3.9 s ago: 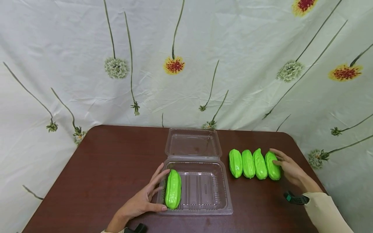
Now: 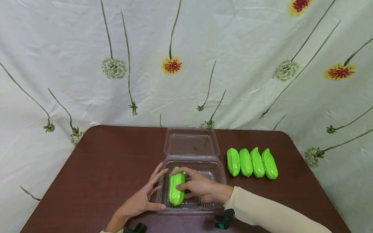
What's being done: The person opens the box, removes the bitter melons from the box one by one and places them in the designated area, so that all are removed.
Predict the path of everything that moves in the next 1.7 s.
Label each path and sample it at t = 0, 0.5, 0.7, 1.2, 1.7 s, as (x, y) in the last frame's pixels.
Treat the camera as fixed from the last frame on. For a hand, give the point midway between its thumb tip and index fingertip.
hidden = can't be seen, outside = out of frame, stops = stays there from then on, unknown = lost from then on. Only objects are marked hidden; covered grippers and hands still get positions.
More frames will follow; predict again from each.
green bitter melon: (177, 186) (193, 177) (205, 168) (242, 152) (267, 151)
right hand: (166, 180) (183, 170) (197, 161) (234, 146) (259, 143)

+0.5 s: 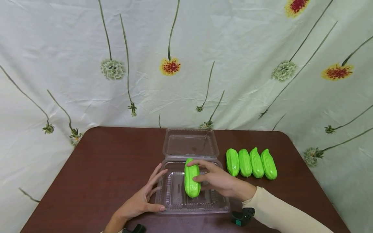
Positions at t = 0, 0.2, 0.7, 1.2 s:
green bitter melon: (192, 178) (204, 168) (241, 152) (265, 151)
right hand: (182, 171) (196, 162) (233, 147) (258, 143)

